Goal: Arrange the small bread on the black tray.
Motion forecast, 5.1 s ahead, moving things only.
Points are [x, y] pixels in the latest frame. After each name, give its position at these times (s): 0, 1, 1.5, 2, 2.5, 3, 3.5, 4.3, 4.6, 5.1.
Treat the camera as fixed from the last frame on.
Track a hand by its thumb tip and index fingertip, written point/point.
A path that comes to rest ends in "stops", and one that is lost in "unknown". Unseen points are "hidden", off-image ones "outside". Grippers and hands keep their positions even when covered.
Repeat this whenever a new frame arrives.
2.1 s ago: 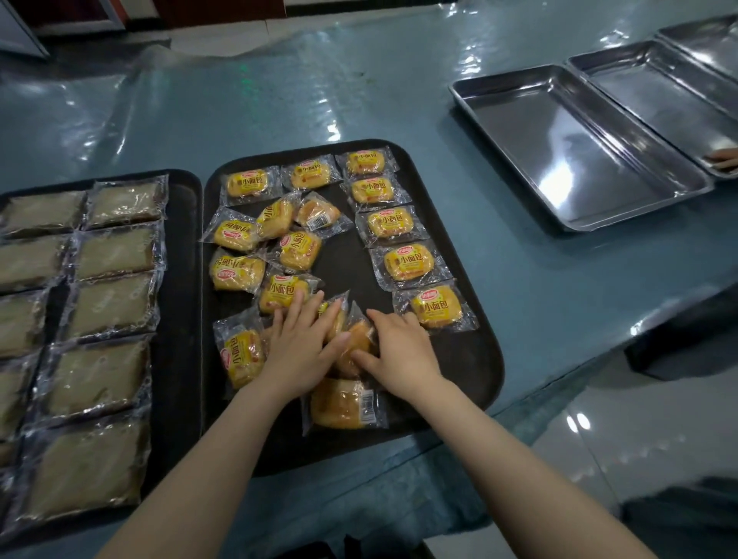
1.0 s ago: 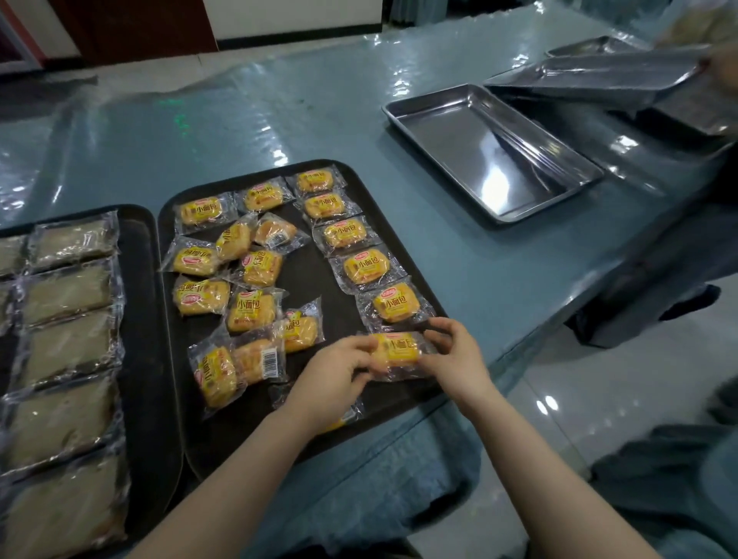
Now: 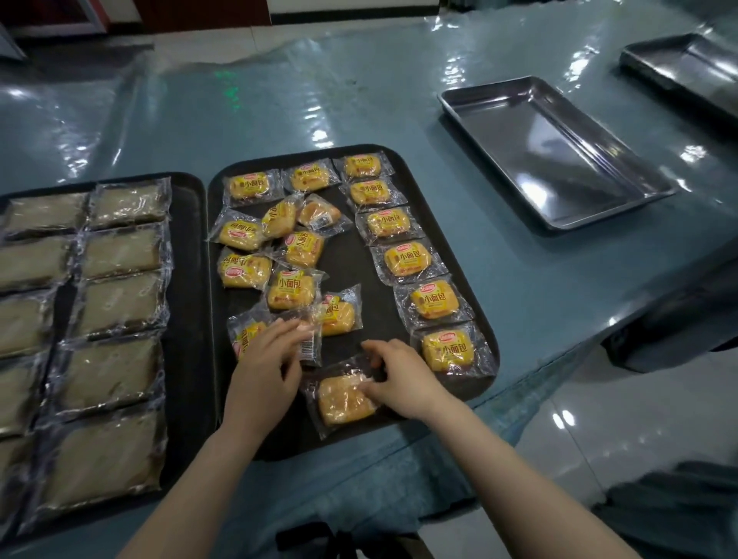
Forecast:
small bread in yellow wrapper: [345, 398] [376, 369] stops
small bread in yellow wrapper: [249, 339] [249, 339] [256, 355] [280, 397] [282, 407] [287, 399] stops
small bread in yellow wrapper: [294, 340] [296, 345] [296, 345] [296, 345] [293, 349] [265, 320] [263, 348] [264, 350] [270, 340] [270, 340]
small bread in yellow wrapper: [334, 315] [334, 315] [334, 315] [334, 315] [334, 315] [334, 315] [334, 315] [349, 321] [350, 325] [354, 327]
left hand: [295, 359]/[309, 332] [342, 389]/[361, 385] [271, 377]/[248, 327] [266, 408]/[287, 380] [273, 407]/[273, 367] [258, 388]/[211, 346] [251, 382]/[240, 340] [313, 365]/[278, 319] [314, 364]/[280, 320] [314, 353]/[281, 308]
right hand: [357, 385]/[361, 338] [395, 383]/[386, 357] [365, 357]/[363, 344] [312, 354]/[311, 344] [315, 359]/[311, 344] [286, 331]/[270, 314] [294, 374]/[275, 370] [353, 332]/[339, 301] [336, 356]/[329, 303] [339, 375]/[336, 314]

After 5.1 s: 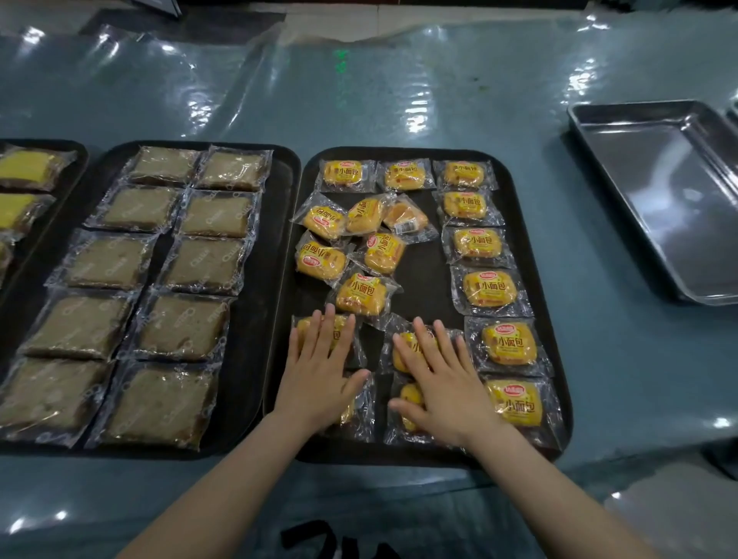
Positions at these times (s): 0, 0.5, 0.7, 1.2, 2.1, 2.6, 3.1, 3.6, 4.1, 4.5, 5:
small bread in yellow wrapper: [362, 294] [362, 294] [362, 294] [364, 295] [406, 290] [409, 295] [409, 296] [405, 303] stops
small bread in yellow wrapper: [321, 260] [321, 260] [321, 260] [320, 258] [339, 275] [331, 290] stops
small bread in yellow wrapper: [384, 252] [384, 252] [384, 252] [384, 252] [384, 252] [384, 252] [384, 252] [395, 248] [420, 251] [411, 254] [404, 256]
small bread in yellow wrapper: [366, 214] [366, 214] [366, 214] [366, 214] [366, 214] [366, 214] [366, 214] [366, 214] [368, 211] [360, 192] [350, 197]
left hand: [367, 365]/[346, 311] [382, 413]/[368, 337] [375, 406]/[368, 338] [350, 311]/[334, 263] [331, 294]/[353, 291] [304, 270]/[322, 266] [365, 318]/[367, 280] [349, 265]/[345, 225] [373, 233]/[379, 193] [356, 193]/[361, 172] [333, 198]/[341, 180]
right hand: [388, 398]/[399, 331] [379, 406]/[392, 336] [382, 387]/[390, 330] [370, 269]/[402, 257] [430, 265]/[424, 259] [424, 291]/[421, 271] [390, 320]/[387, 283] [399, 243]/[417, 240] [425, 240]/[428, 226] [411, 250]/[411, 231] [399, 257]/[396, 246]

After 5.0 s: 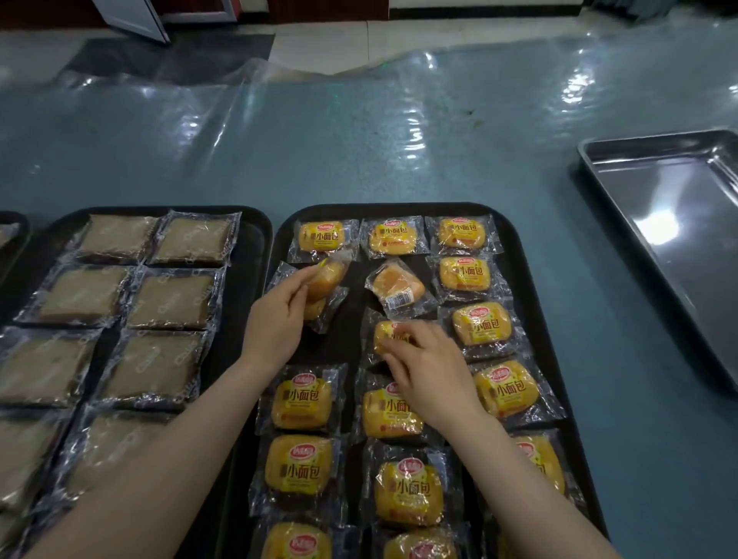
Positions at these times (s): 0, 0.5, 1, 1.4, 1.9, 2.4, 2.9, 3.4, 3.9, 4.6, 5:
small bread in yellow wrapper: [326, 278] [321, 286] [321, 285] [321, 285] [323, 286] [310, 336] stops
small bread in yellow wrapper: [304, 302] [304, 302] [304, 302] [304, 302] [304, 302] [300, 297] [319, 253] [315, 278] [322, 289] [326, 284] [326, 282]
left hand: [304, 284]/[313, 261] [326, 335]/[327, 282] [327, 347]/[326, 284] [327, 348]/[325, 286] [322, 327]/[327, 284] [257, 330]/[284, 312] [345, 375]/[325, 313] [344, 375]/[328, 315] [337, 369]/[320, 313] [355, 303]/[338, 266] [356, 305]/[337, 265]
right hand: [386, 355]/[383, 336] [378, 309]/[396, 270] [412, 262]/[401, 257] [379, 292]/[386, 260] [370, 301]/[371, 269] [321, 289]/[320, 262] [325, 252]/[330, 244] [346, 286]/[314, 248] [318, 301]/[321, 260] [374, 316]/[382, 277] [371, 300]/[373, 265]

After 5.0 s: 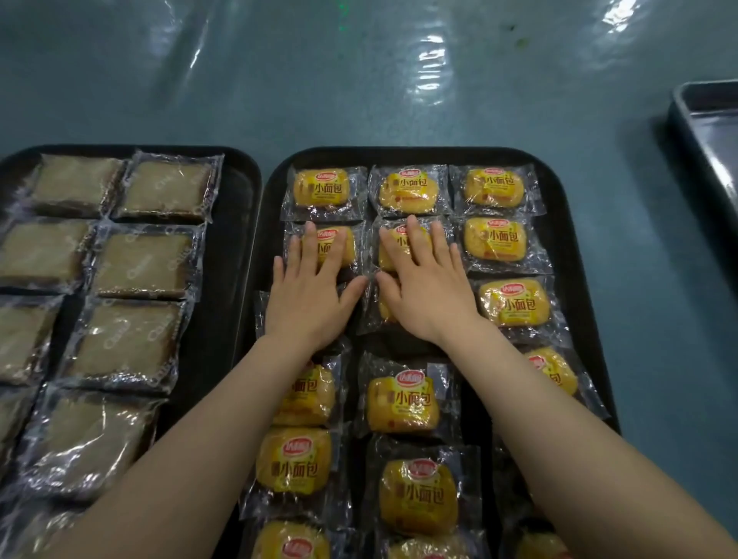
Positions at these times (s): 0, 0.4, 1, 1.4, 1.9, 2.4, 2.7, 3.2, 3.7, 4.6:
small bread in yellow wrapper: [428, 551] [428, 551] [428, 551] [428, 551] [428, 551] [428, 551] [428, 551] outside outside outside
left hand: [362, 275]/[340, 226] [352, 304]/[329, 242] [348, 446]/[324, 374] [334, 529]/[309, 443] [328, 550]/[326, 476] [324, 540]/[338, 483] [314, 533]/[314, 473] [349, 530]/[342, 458] [376, 539]/[371, 457] [401, 472]/[388, 393]
right hand: [380, 269]/[384, 226] [400, 299]/[399, 251] [367, 407]/[383, 339] [380, 525]/[406, 431] outside/[383, 489] outside/[375, 498] outside/[374, 489] outside/[382, 479] [513, 509]/[536, 444] [483, 413]/[489, 365]

